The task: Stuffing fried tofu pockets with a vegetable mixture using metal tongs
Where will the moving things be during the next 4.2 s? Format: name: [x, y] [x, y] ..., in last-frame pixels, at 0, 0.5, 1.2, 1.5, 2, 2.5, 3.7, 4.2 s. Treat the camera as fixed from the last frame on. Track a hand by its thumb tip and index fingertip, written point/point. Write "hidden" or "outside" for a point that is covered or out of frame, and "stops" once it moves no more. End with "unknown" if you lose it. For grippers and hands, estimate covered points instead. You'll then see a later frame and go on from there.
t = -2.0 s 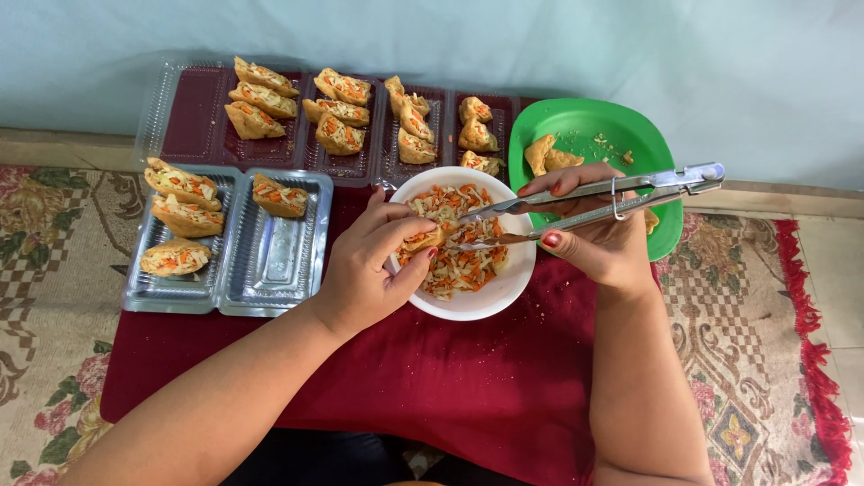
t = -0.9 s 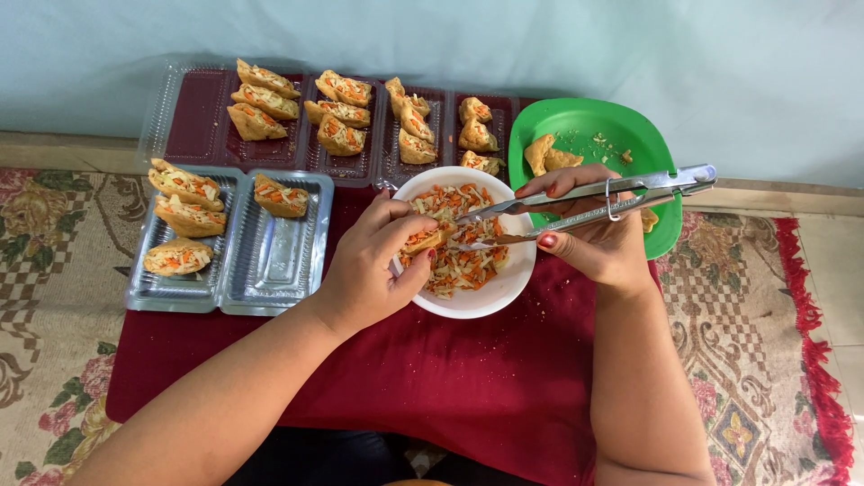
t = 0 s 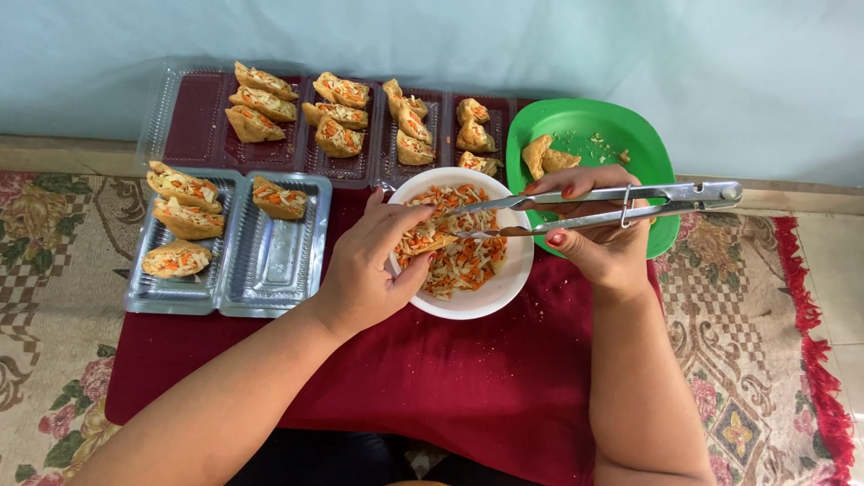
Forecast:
metal tongs: [597, 208] [600, 208] [628, 191] [623, 186] [617, 188] [604, 196] [618, 195] [614, 193]
left hand: [426, 252]/[435, 209] [428, 252]/[434, 211] [426, 252]/[423, 219] [429, 252]/[413, 234] [436, 249]/[421, 229] [434, 247]/[430, 229] stops
right hand: [550, 230]/[580, 193] [551, 233]/[583, 193] [599, 204]/[626, 174] [598, 201]/[621, 164] [590, 209]/[611, 168] [565, 220]/[591, 178] [584, 225]/[610, 177] [581, 222]/[607, 175]

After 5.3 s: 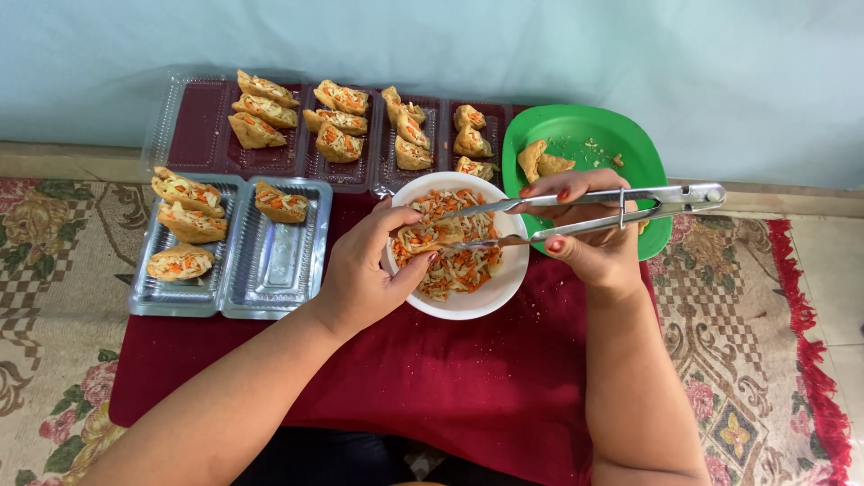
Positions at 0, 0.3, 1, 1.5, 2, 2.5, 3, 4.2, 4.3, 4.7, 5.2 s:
metal tongs: [586, 212] [598, 204] [577, 214] [581, 213] [600, 196] [600, 192] [563, 219] [589, 220] [593, 218] [585, 222] [607, 206]
fried tofu pocket: [427, 239] [424, 240] [414, 244] [416, 243] [428, 237] [429, 235] [422, 221] [418, 229] stops
left hand: [429, 254]/[418, 216] [431, 252]/[419, 217] [425, 251]/[419, 219] [427, 250]/[422, 220] [429, 249]/[428, 237] [430, 248]/[426, 230] [423, 238]/[419, 218] [422, 241]/[419, 212] [422, 240]/[418, 211] [423, 242]/[426, 214] [423, 242]/[427, 214]
right hand: [550, 239]/[573, 198] [569, 225]/[591, 184] [535, 243]/[566, 200] [540, 244]/[568, 200] [573, 223]/[597, 181] [571, 214]/[595, 177] [511, 244]/[533, 211] [537, 238]/[572, 211] [545, 238]/[579, 206] [534, 242]/[567, 214] [572, 230]/[607, 192]

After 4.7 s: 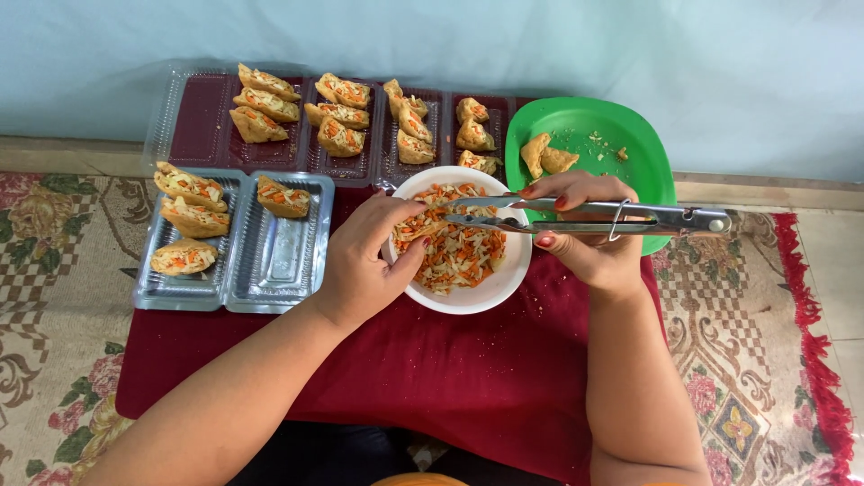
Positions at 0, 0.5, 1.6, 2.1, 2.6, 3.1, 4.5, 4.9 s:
metal tongs: [587, 216] [610, 200] [598, 292] [599, 292] [597, 290] [587, 290] [590, 288] [740, 189]
fried tofu pocket: [420, 225] [423, 223] [409, 230] [398, 231] [392, 237] [258, 235] [272, 232] [271, 232]
left hand: [423, 237]/[425, 208] [422, 236]/[426, 208] [409, 249]/[427, 224] [398, 254]/[406, 229] [390, 264]/[399, 227] [238, 261]/[252, 214] [250, 246]/[269, 207] [436, 194]/[439, 192]
right hand: [535, 236]/[569, 207] [574, 224]/[610, 185] [554, 297]/[593, 276] [553, 296]/[593, 276] [552, 295]/[593, 274] [548, 295]/[588, 275] [547, 296]/[586, 273] [712, 176]/[756, 170]

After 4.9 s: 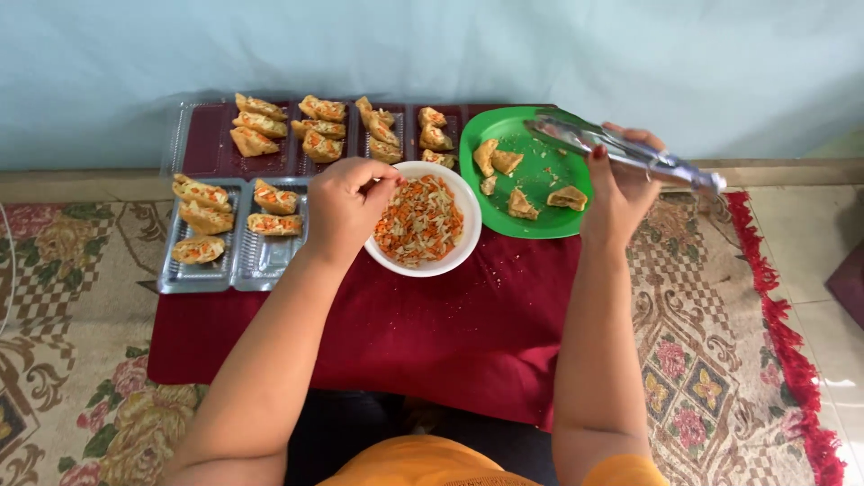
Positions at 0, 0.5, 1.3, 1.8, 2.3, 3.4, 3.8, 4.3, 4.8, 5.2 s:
metal tongs: [624, 153] [610, 150] [677, 176] [635, 163] [523, 161] [421, 166] [426, 218] [425, 204] [471, 162] [462, 139]
fried tofu pocket: [567, 198] [567, 198] [568, 198] [515, 169] [416, 200] [373, 168] [371, 173] [367, 167] [370, 176] [373, 189]
left hand: [400, 176]/[400, 173] [354, 148]/[375, 171] [366, 147]/[382, 175] [410, 175]/[403, 167] [410, 208]/[421, 193] [377, 169]/[365, 157] [375, 177]/[365, 162] [370, 171]/[361, 154] [372, 180]/[364, 163] [373, 192]/[365, 175]
right hand: [602, 144]/[634, 137] [599, 143]/[612, 137] [654, 168]/[680, 168] [623, 155]/[641, 152] [512, 160]/[521, 145] [420, 197]/[393, 183] [427, 243]/[402, 230] [417, 214]/[395, 211] [452, 197]/[442, 171] [443, 177]/[432, 148]

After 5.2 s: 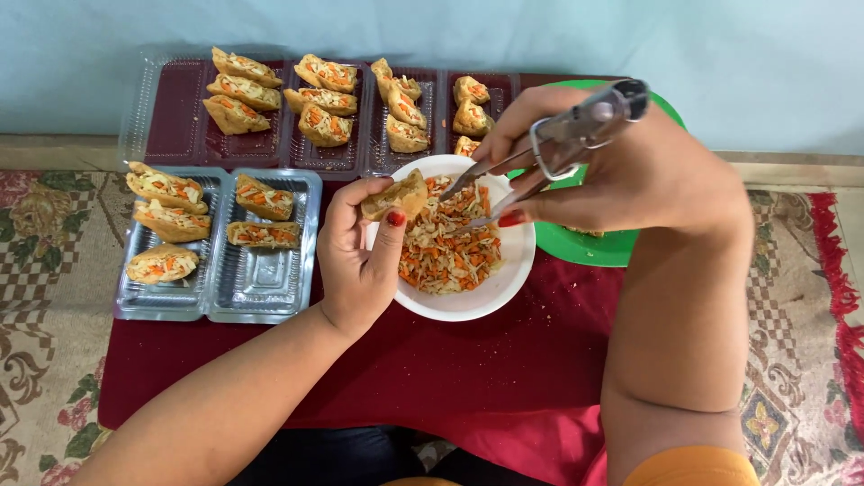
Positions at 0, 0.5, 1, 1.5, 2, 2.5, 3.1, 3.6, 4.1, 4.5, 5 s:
metal tongs: [547, 155] [488, 199] [564, 194] [529, 188] [637, 154] [641, 188] [618, 194] [603, 189] [501, 195] [536, 194] [506, 192]
fried tofu pocket: [394, 198] [379, 197] [384, 184] [398, 204] [400, 196] [406, 198] [404, 197] stops
left hand: [395, 217]/[384, 187] [391, 213]/[373, 191] [392, 212]/[378, 171] [416, 227]/[382, 201] [420, 226]/[395, 181] [423, 232]/[371, 165] [422, 230]/[374, 165] stops
right hand: [508, 213]/[494, 166] [499, 231]/[456, 222] [543, 233]/[504, 198] [515, 211]/[476, 196] [553, 202]/[564, 154] [537, 212]/[570, 180] [515, 229]/[546, 199] [536, 243]/[522, 185] [495, 221]/[456, 208] [500, 224]/[482, 203] [489, 217]/[464, 207]

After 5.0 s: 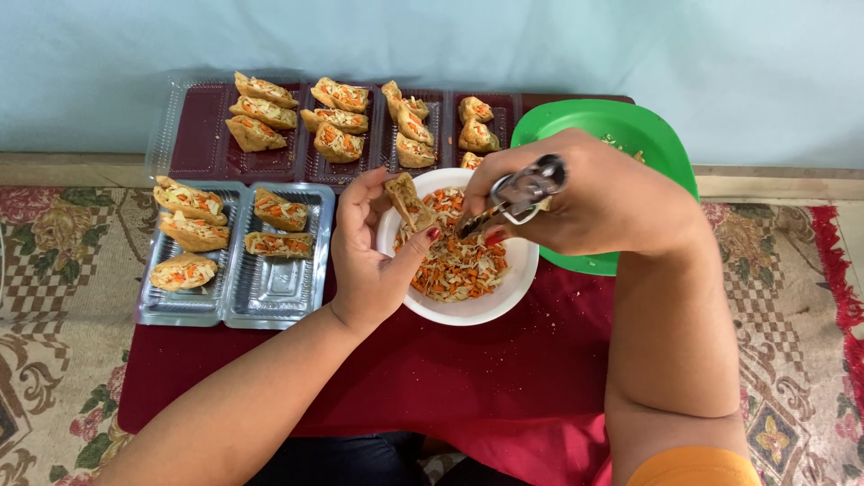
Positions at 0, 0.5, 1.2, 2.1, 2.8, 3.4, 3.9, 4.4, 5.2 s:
metal tongs: [510, 200] [497, 217] [677, 223] [539, 224] [465, 219] [623, 183] [614, 204] [607, 213] [461, 217]
fried tofu pocket: [410, 203] [411, 203] [425, 217] [401, 207] [397, 208] [401, 209] [407, 210] [405, 211] [393, 207]
left hand: [429, 233]/[382, 176] [428, 233]/[383, 176] [438, 243]/[407, 168] [418, 237]/[373, 181] [415, 232]/[365, 179] [419, 234]/[360, 178] [426, 237]/[366, 177] [414, 229]/[384, 184] [404, 231]/[385, 179]
right hand: [494, 223]/[472, 214] [488, 243]/[461, 228] [578, 249]/[602, 225] [539, 225]/[491, 228] [458, 235]/[434, 226] [551, 220]/[565, 184] [519, 225]/[556, 210] [528, 242]/[551, 214] [469, 246]/[432, 219]

